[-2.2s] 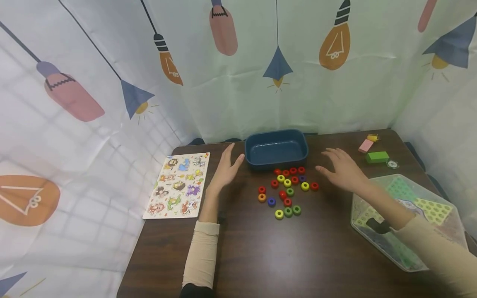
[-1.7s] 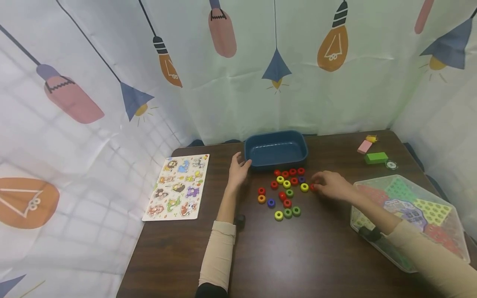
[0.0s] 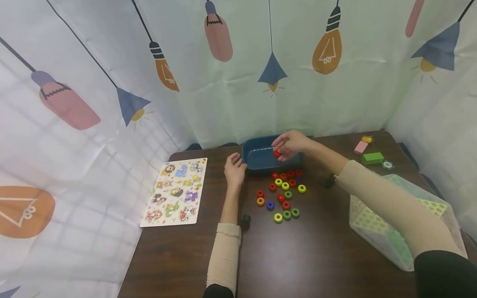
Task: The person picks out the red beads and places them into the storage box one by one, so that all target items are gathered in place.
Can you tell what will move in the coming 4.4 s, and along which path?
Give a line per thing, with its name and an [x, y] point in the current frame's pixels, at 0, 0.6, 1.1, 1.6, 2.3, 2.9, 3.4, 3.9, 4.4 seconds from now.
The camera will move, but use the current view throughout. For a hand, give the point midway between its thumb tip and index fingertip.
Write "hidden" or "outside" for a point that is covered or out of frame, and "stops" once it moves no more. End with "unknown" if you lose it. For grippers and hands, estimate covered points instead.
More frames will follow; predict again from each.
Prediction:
red ring bead: [277, 153] [256, 153] stops
red ring bead: [281, 198] [281, 198] [281, 198] [281, 198] [278, 194] [276, 190] [270, 150] [262, 149] [263, 154]
right hand: [270, 148] [249, 148] [249, 150] [259, 168] [272, 200] [270, 188] [263, 147] [254, 148] [259, 149]

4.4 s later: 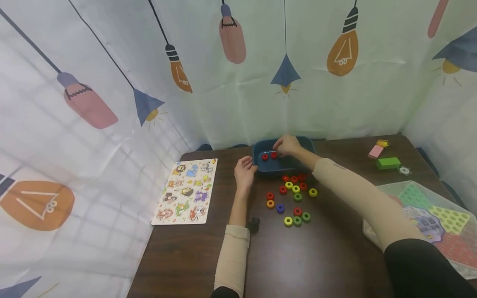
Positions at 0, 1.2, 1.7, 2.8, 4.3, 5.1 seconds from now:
red ring bead: [297, 211] [297, 211] [294, 213] [286, 189] [278, 156] [278, 156]
red ring bead: [270, 196] [270, 196] [270, 196] [270, 196] [270, 195] [272, 179]
right hand: [270, 150] [288, 208] [286, 213] [278, 186] [262, 192] [264, 176]

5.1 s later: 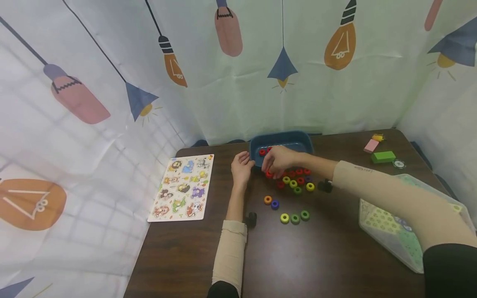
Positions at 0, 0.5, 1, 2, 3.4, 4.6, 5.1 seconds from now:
red ring bead: [269, 175] [282, 145] [282, 151] hidden hidden hidden hidden
red ring bead: [281, 185] [281, 185] [281, 185] [281, 185] [280, 152] [283, 148] [286, 147]
right hand: [261, 172] [276, 141] [276, 144] [268, 171] [271, 152] [277, 146] [269, 154]

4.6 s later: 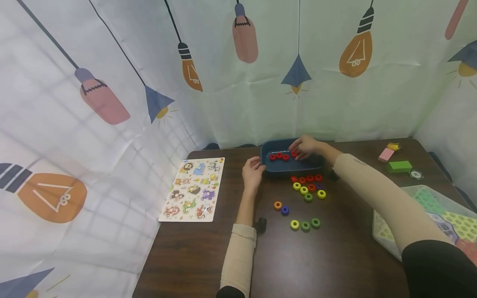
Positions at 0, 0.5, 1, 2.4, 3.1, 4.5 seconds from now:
red ring bead: [294, 179] [294, 179] [291, 177] [274, 159] [274, 166] [274, 166]
right hand: [288, 151] [281, 158] [284, 181] [268, 158] [271, 158] [301, 183]

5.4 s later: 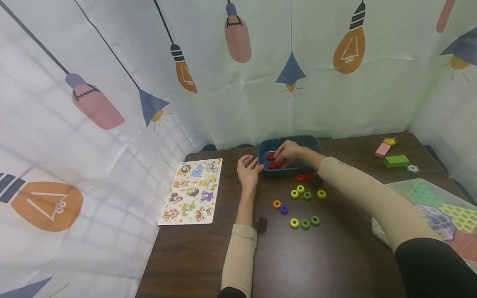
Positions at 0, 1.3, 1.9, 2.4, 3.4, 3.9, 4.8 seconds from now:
red ring bead: hidden [317, 174] [318, 173] [324, 172] [288, 163] stops
right hand: [271, 160] [316, 173] [313, 173] [319, 167] [281, 160] [283, 157] [301, 175]

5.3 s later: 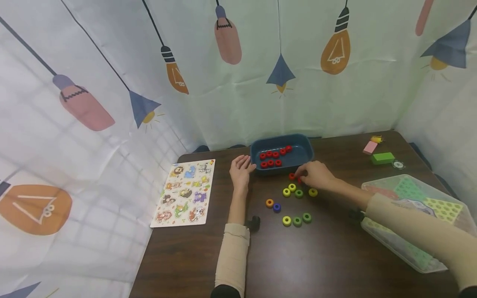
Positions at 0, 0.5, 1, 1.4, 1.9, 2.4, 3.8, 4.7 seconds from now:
red ring bead: [300, 178] [300, 182] [287, 155] stops
red ring bead: [292, 176] [292, 176] [292, 176] [292, 176] [292, 176] [291, 176] [295, 183] [294, 148]
right hand: [293, 179] [293, 180] [279, 153] [280, 155] [280, 154] [286, 181] [287, 179] [288, 145]

